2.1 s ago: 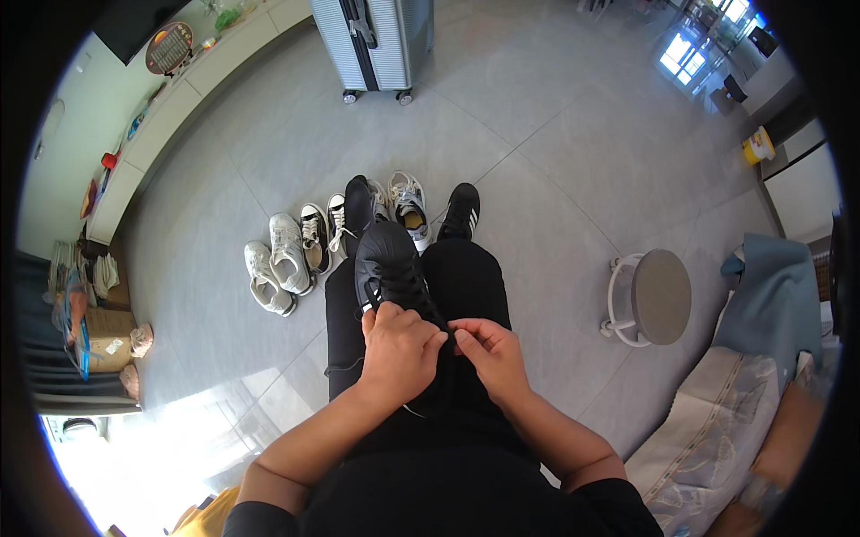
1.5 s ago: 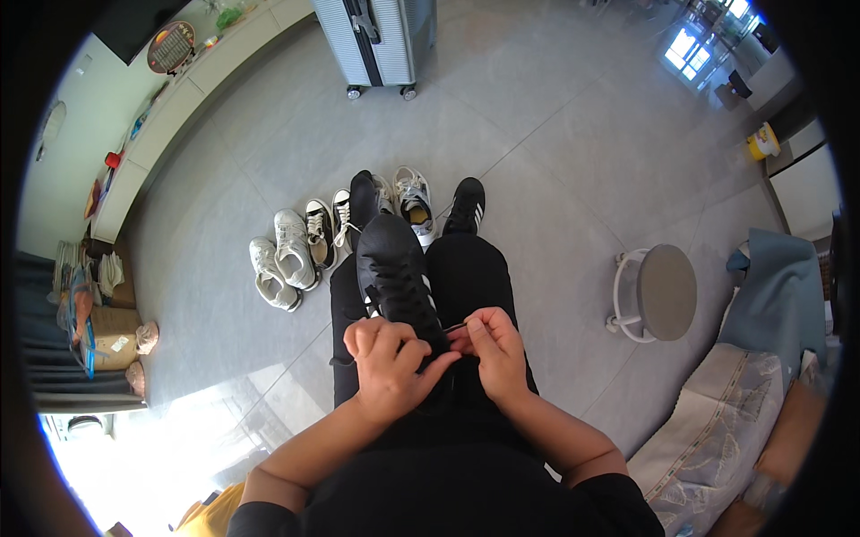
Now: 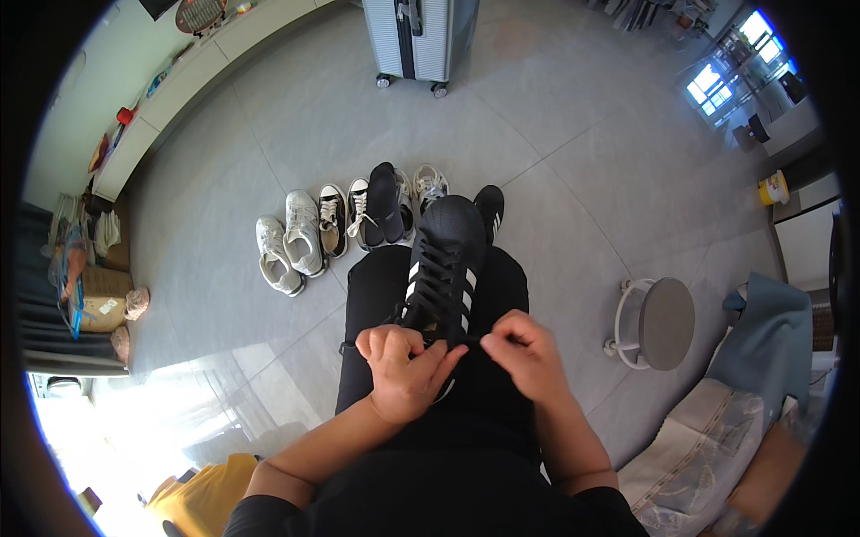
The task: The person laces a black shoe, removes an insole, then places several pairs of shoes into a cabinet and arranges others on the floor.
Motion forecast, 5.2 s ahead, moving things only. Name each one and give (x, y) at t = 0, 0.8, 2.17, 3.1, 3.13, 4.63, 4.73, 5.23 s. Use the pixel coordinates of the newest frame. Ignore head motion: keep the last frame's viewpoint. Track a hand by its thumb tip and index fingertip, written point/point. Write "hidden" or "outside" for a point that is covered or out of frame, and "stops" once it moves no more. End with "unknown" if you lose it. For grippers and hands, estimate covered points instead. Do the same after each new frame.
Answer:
left hand: (457, 356)/(445, 347) (416, 336)/(417, 317) (415, 322)/(409, 320) (396, 313)/(396, 311) (396, 311)/(396, 311) (407, 312)/(414, 303) (410, 308)/(416, 304) (414, 302)/(412, 296)
right hand: (486, 340)/(494, 346) (477, 348)/(474, 328) (471, 346)/(479, 344) (457, 350)/(466, 349) (458, 348)/(467, 347) (431, 324)/(439, 320) (435, 322)/(444, 321) (455, 322)/(452, 330)

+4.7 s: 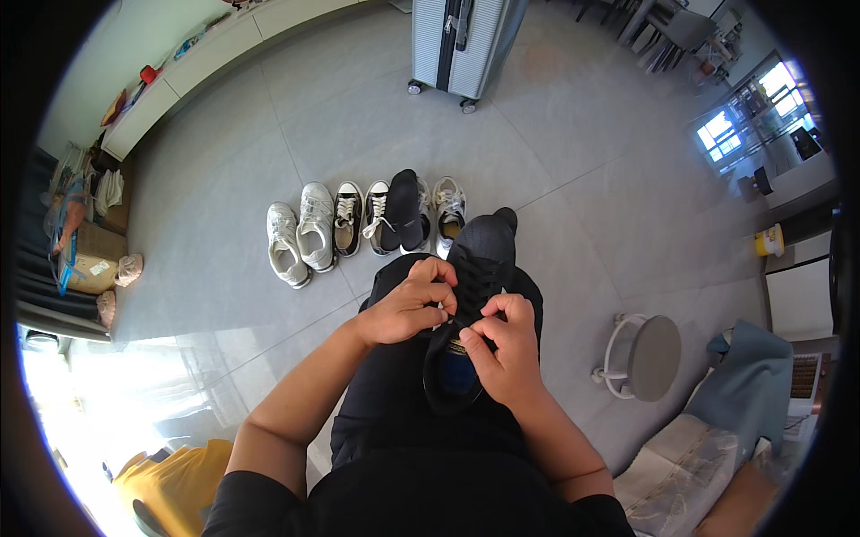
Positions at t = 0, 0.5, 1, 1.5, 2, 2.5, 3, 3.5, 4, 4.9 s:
black sneaker with white stripes: (469, 301) (470, 305) (476, 305) (476, 306) (475, 306) (473, 308) (474, 320) (480, 358) (479, 350) (478, 303)
left hand: (442, 320)/(448, 316) (447, 314)/(445, 309) (452, 324)/(453, 312) (457, 349)/(456, 345) (441, 339)/(445, 328) (442, 342)/(438, 310) (420, 301)/(424, 287) (489, 242)/(502, 249) (534, 256)/(542, 249) (481, 352)/(466, 368)
right hand: (467, 335)/(476, 335) (485, 337)/(482, 344) (500, 329)/(498, 316) (499, 354)/(504, 346) (518, 360)/(517, 366) (538, 340)/(537, 325) (557, 297)/(554, 277) (517, 167)/(492, 140) (457, 300)/(459, 291) (450, 408)/(444, 408)

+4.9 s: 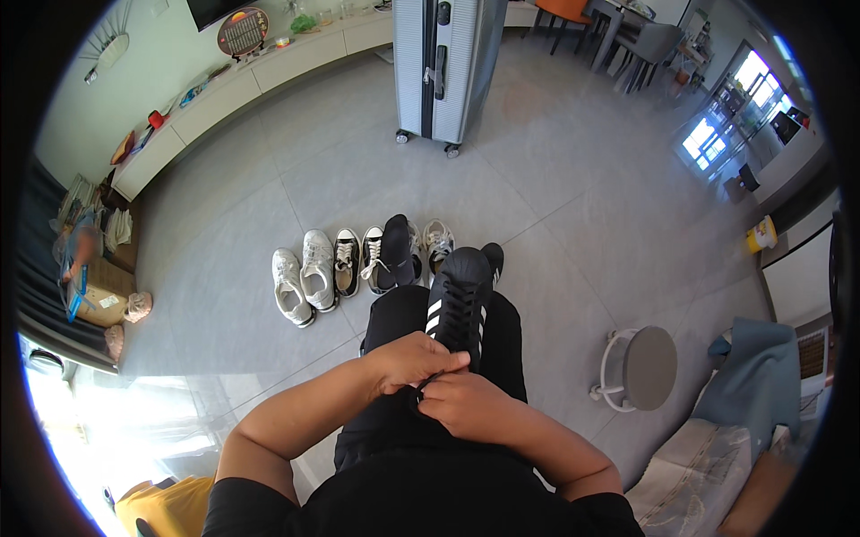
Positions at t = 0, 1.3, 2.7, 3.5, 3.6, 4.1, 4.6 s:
left hand: (463, 362)/(451, 378) (432, 353)/(444, 341) (442, 345)/(442, 338) (443, 349)/(441, 344) (444, 348)/(442, 343) (442, 353)/(437, 349) (438, 350)/(437, 346)
right hand: (438, 413)/(433, 413) (467, 310)/(462, 308) (440, 304)/(437, 285) (461, 354)/(457, 352) (460, 353)/(458, 351) (455, 359)/(457, 353) (453, 351)/(452, 348)

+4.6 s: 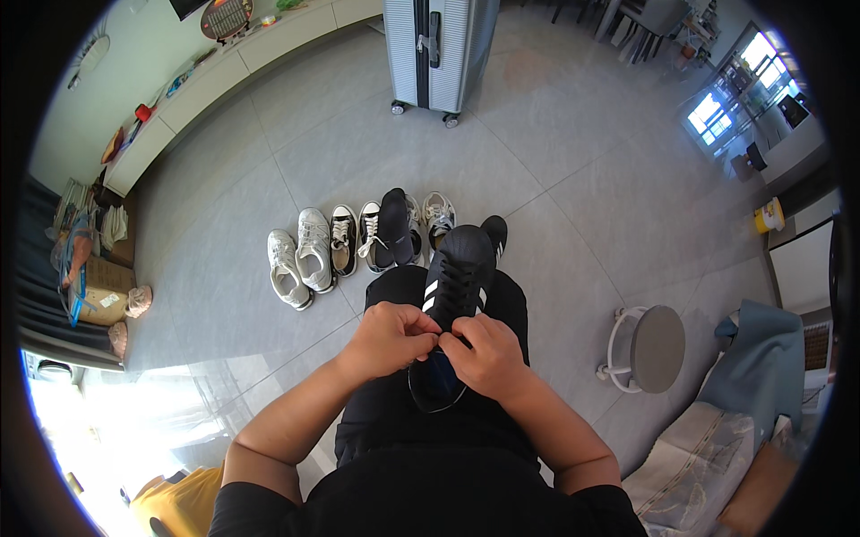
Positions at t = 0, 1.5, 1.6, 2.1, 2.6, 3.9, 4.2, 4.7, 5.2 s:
left hand: (436, 340)/(435, 335) (435, 338)/(433, 329) (435, 339)/(431, 332) (434, 334)/(427, 349) (436, 345)/(441, 344) (455, 353)/(472, 332) (460, 354)/(469, 327) (455, 354)/(472, 345) (455, 349)/(467, 342)
right hand: (452, 340)/(450, 337) (449, 349)/(451, 339) (449, 349)/(451, 340) (450, 354)/(451, 346) (449, 349)/(454, 342) (475, 357)/(482, 359) (478, 358)/(482, 356) (468, 370)/(476, 367) (474, 379)/(479, 375)

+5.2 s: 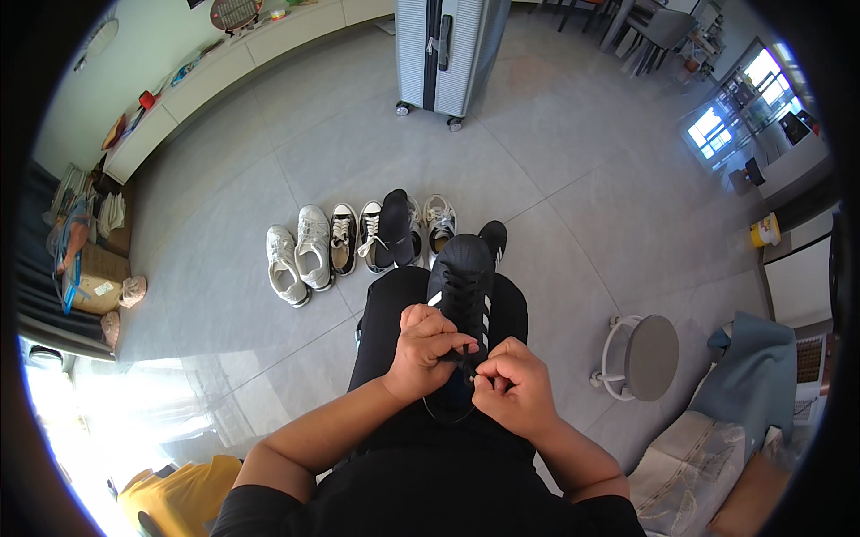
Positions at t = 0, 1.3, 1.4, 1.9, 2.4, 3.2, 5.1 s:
black sneaker with white stripes: (461, 317) (436, 305) (434, 289) (430, 298) (427, 298) (431, 278) (454, 267)
black sneaker with white stripes: (495, 238) (495, 238) (495, 238) (483, 253) (467, 288) (454, 309) (480, 252)
stack of dark insoles: (395, 226) (395, 226) (395, 226) (395, 226) (395, 226) (395, 226) (400, 209)
left hand: (457, 351)/(470, 344) (446, 353)/(438, 340) (440, 339)/(431, 321) (419, 329)/(412, 306) (420, 318)/(414, 302) (417, 294)/(408, 283) (401, 235)/(400, 229)
right hand: (477, 380)/(482, 377) (441, 318)/(449, 304) (441, 317)/(454, 299) (466, 300)/(465, 278) (457, 325)/(457, 289) (432, 353)/(421, 322) (457, 276)/(460, 300)

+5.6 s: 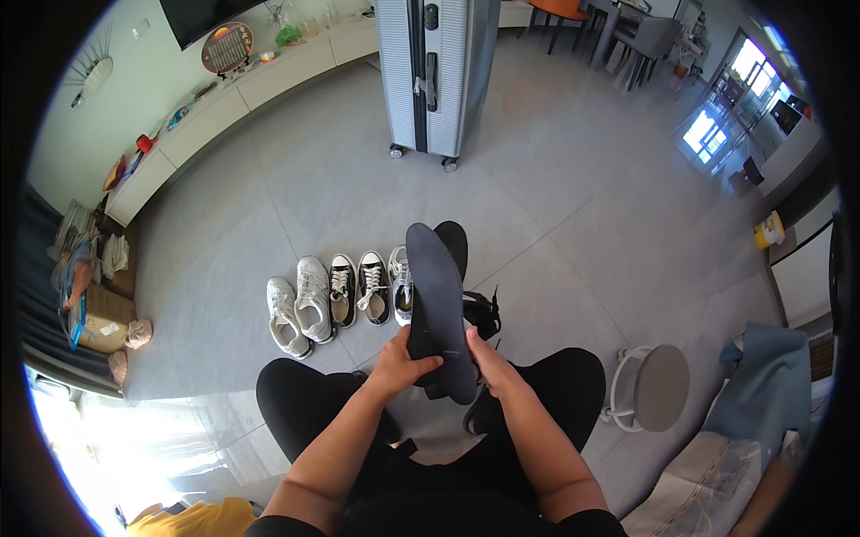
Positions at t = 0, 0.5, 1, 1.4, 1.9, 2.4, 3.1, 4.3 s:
black sneaker with white stripes: (473, 322) (473, 335) (490, 333) (488, 333) (480, 334) (434, 328) (447, 322) (455, 294)
black sneaker with white stripes: (488, 320) (487, 331) (505, 339) (504, 338) (494, 342) (487, 338) hidden (471, 294)
stack of dark insoles: (438, 309) (433, 324) (456, 315) (455, 318) (444, 321) (457, 312) (472, 308) (431, 269)
pair of black canvas sneakers with white laces: (357, 289) (357, 289) (357, 289) (357, 289) (357, 289) (357, 289) (360, 292) (393, 317)
left hand: (440, 355)/(430, 333) (425, 367)/(414, 348) (447, 373)/(422, 352) (458, 384)/(438, 352) (436, 351)/(437, 352) (440, 341)/(428, 355) (386, 329)/(372, 317) (394, 303)/(385, 318)
right hand: (471, 324)/(450, 333) (450, 352)/(443, 341) (447, 346)/(461, 334) (449, 343)/(459, 335) (444, 350)/(452, 338) (451, 343)/(451, 337) (456, 336)/(464, 330) (422, 289)/(445, 300)

